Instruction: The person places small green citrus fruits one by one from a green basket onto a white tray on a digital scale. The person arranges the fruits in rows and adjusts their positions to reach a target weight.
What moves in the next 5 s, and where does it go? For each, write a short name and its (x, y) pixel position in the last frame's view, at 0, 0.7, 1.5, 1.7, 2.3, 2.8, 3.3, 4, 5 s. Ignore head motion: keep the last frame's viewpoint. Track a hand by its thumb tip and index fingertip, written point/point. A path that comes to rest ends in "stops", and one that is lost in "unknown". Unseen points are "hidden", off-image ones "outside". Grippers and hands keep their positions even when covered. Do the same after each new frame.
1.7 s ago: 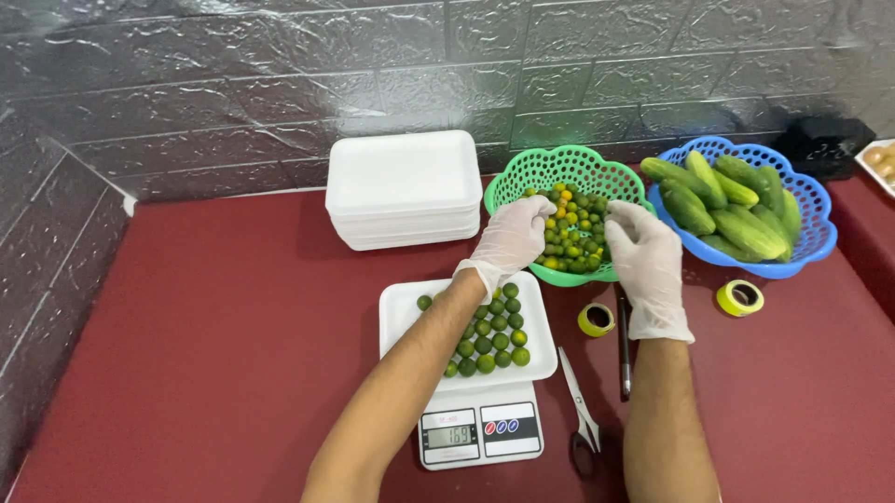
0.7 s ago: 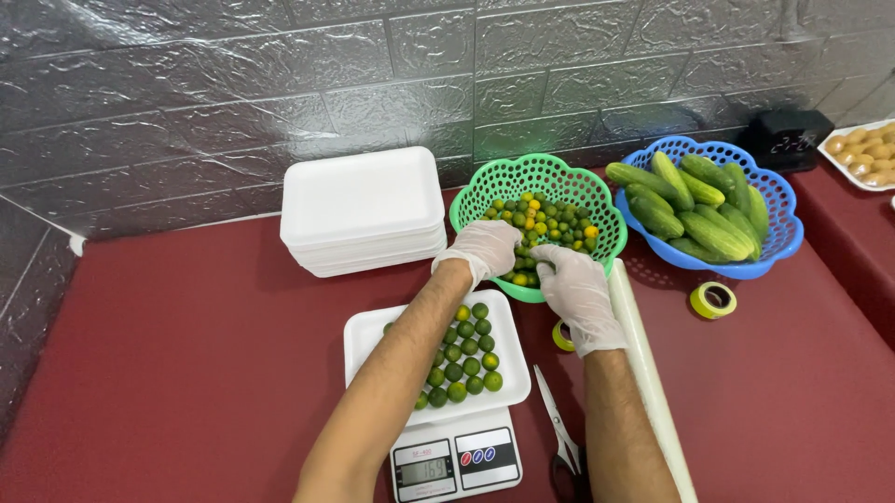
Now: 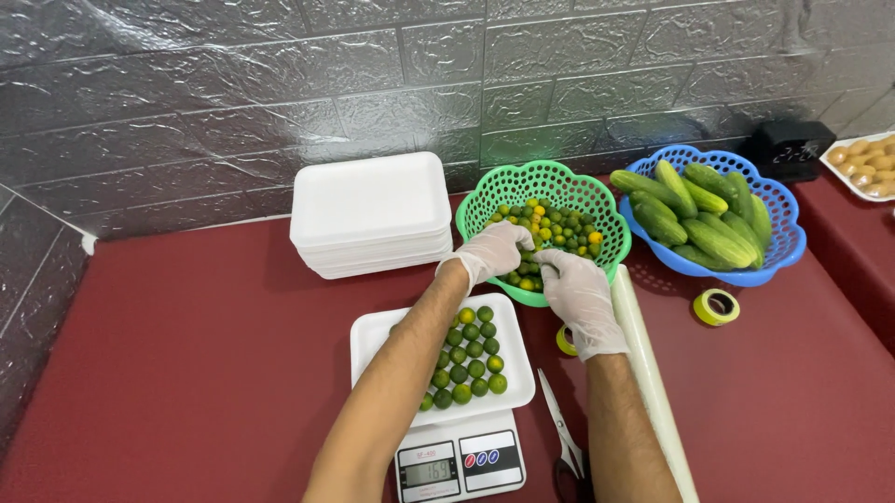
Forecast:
small light green citrus fruit: hidden (532, 253) (533, 248) (532, 248) (526, 237) (488, 259) (435, 304) (394, 373) (394, 393)
left hand: (504, 255)/(530, 249) (521, 252)/(540, 245) (527, 256)/(534, 240) (525, 251)/(533, 239) (520, 233)/(532, 221) (486, 259)/(494, 231) (449, 306)/(449, 284) (408, 374)/(409, 352) (408, 393)/(405, 382)
right hand: (545, 268)/(535, 259) (545, 266)/(535, 258) (548, 259)/(540, 250) (549, 259)/(539, 249) (538, 256)/(527, 239) (513, 266)/(496, 249) (468, 299)/(448, 288) (424, 362)/(403, 354) (414, 384)/(406, 383)

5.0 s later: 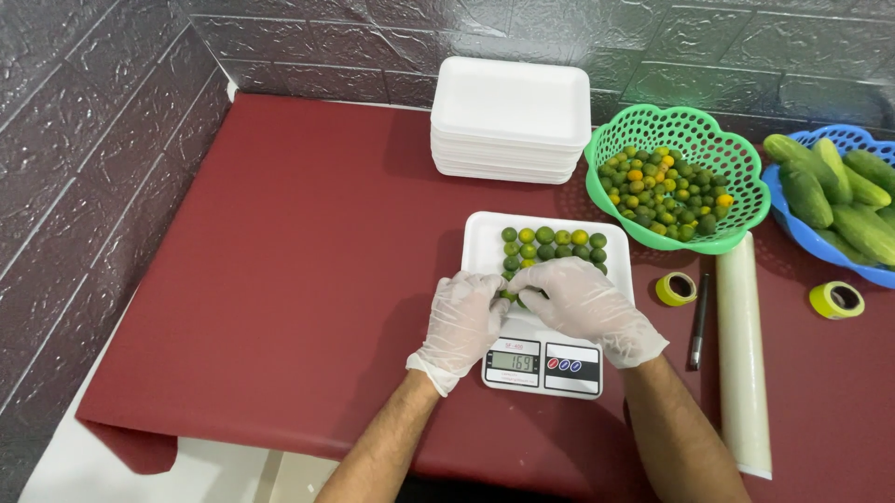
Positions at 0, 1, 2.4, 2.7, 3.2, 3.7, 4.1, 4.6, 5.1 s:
small dark green citrus fruit: hidden hidden hidden hidden hidden hidden hidden (686, 194) (636, 190)
left hand: (504, 304)/(504, 292) (503, 308)/(499, 291) (646, 188)/(656, 192) (655, 183)/(669, 185) (697, 209)/(718, 205) (705, 226)/(706, 224) (709, 209)/(716, 205) (690, 192)/(697, 186) (626, 193)/(643, 179)
right hand: (521, 294)/(511, 292) (531, 295)/(522, 297) (738, 202)/(734, 175) (736, 215)/(733, 184) (755, 218)/(746, 188) (749, 223)/(735, 193) (750, 218)/(735, 189) (704, 214)/(691, 189) (664, 211)/(647, 184)

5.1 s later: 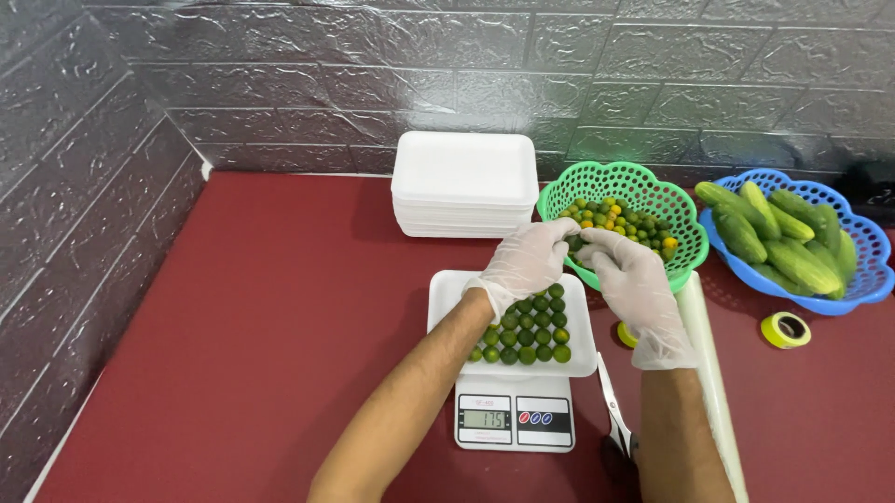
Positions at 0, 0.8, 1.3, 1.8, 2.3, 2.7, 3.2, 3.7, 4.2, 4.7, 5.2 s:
small dark green citrus fruit: (575, 242) (484, 264) (465, 272) (461, 275) (461, 282) stops
left hand: (565, 245)/(579, 232) (481, 275)/(488, 258) (464, 285)/(469, 269) (458, 288)/(460, 275) (458, 293)/(457, 283) (460, 295)/(460, 282) (454, 294)/(457, 279) (449, 294)/(455, 280) (452, 290)/(454, 275) (453, 296)/(451, 281) (455, 298)/(450, 279)
right hand: (600, 259)/(583, 236) (510, 285)/(489, 261) (497, 292)/(468, 272) (494, 301)/(466, 274) (504, 316)/(466, 284) (502, 318)/(466, 286) (556, 255)/(549, 234) (614, 262)/(605, 248) (607, 268)/(602, 251) (597, 263)/(591, 255) (595, 260)/(589, 253)

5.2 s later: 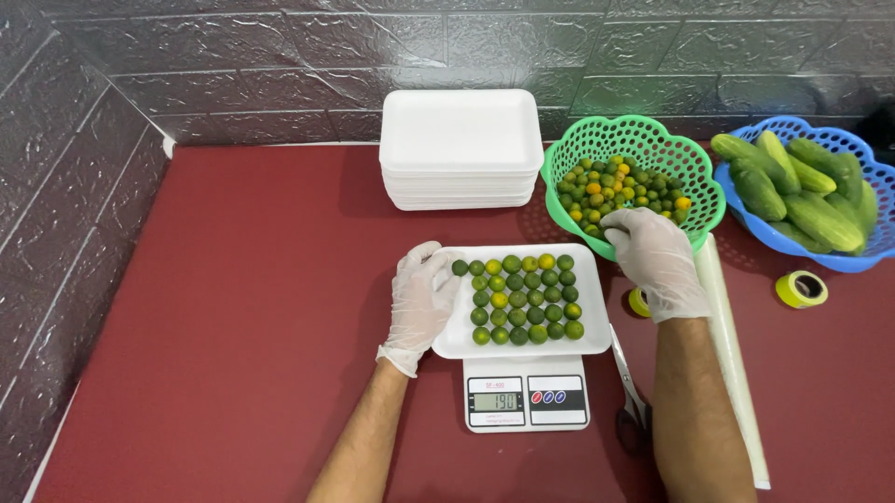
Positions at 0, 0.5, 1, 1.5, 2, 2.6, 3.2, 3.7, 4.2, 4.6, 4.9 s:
small dark green citrus fruit: hidden (592, 219) (516, 258) (464, 286) (463, 292) (462, 292) (464, 290) stops
left hand: (459, 283)/(452, 263) (449, 266)/(450, 246) (444, 268)/(448, 255) (448, 280)/(451, 274) (450, 287)/(447, 291) (448, 289)/(449, 291) (449, 288)/(453, 286) (463, 304)/(462, 287) (462, 300)/(463, 283) stops
right hand: (610, 233)/(603, 225) (596, 225)/(591, 201) (518, 273)/(505, 244) (469, 297)/(467, 285) (468, 300)/(467, 294) (466, 297)/(463, 293) (476, 287)/(475, 279) (494, 271)/(495, 263) (502, 265)/(502, 256) (526, 245)/(530, 236) (594, 219)/(595, 203)

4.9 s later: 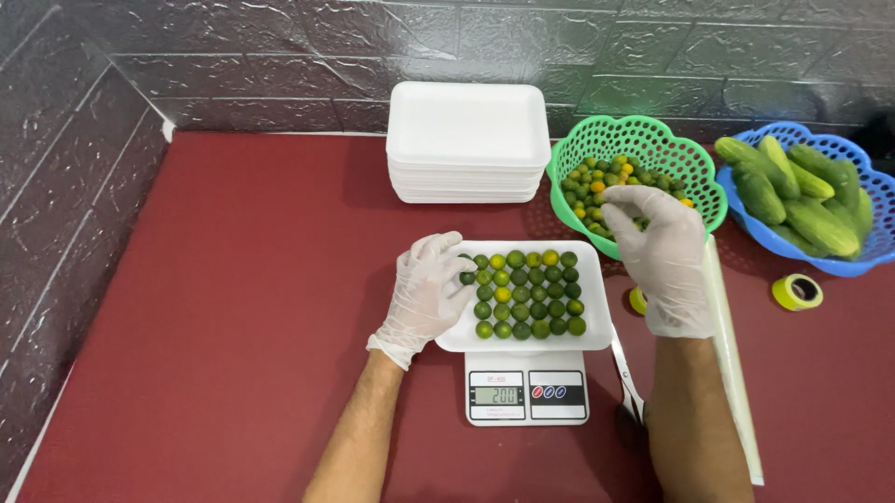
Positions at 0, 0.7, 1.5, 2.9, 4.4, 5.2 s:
small yellow-green citrus fruit: hidden hidden hidden (512, 247) (458, 294) (458, 299)
left hand: (472, 292)/(471, 272) (471, 274)/(467, 253) (474, 273)/(466, 251) (450, 263)/(455, 254) stops
right hand: (605, 214)/(606, 198) (614, 223)/(605, 213) (607, 231)/(597, 224) (523, 256)/(503, 232) (460, 306)/(464, 296) (455, 309)/(460, 300)

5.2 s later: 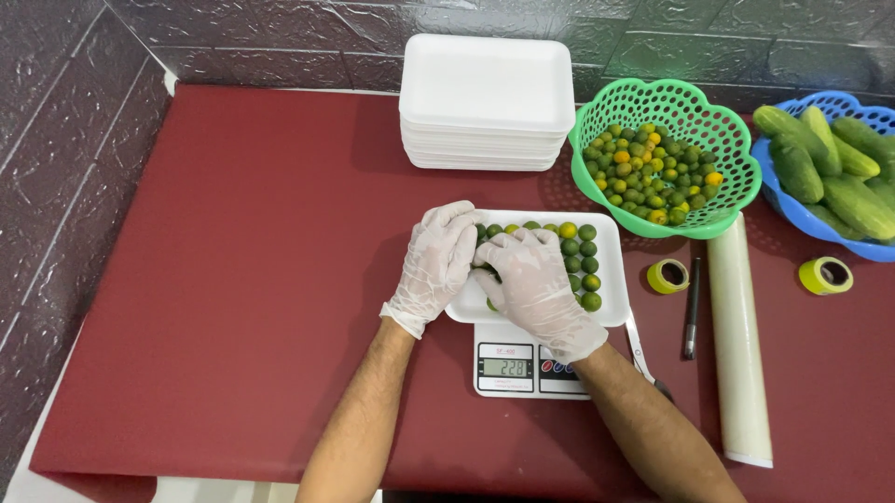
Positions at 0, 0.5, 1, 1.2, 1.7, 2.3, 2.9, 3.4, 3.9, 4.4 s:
right hand: (476, 277)/(482, 266) (476, 276)/(479, 269) (502, 263)/(501, 253) (525, 242)/(525, 230) (649, 185)/(653, 167) (635, 201)/(631, 188) (642, 205)/(643, 201) (641, 211)/(642, 206) (614, 185)/(611, 168) (599, 175)/(585, 154)

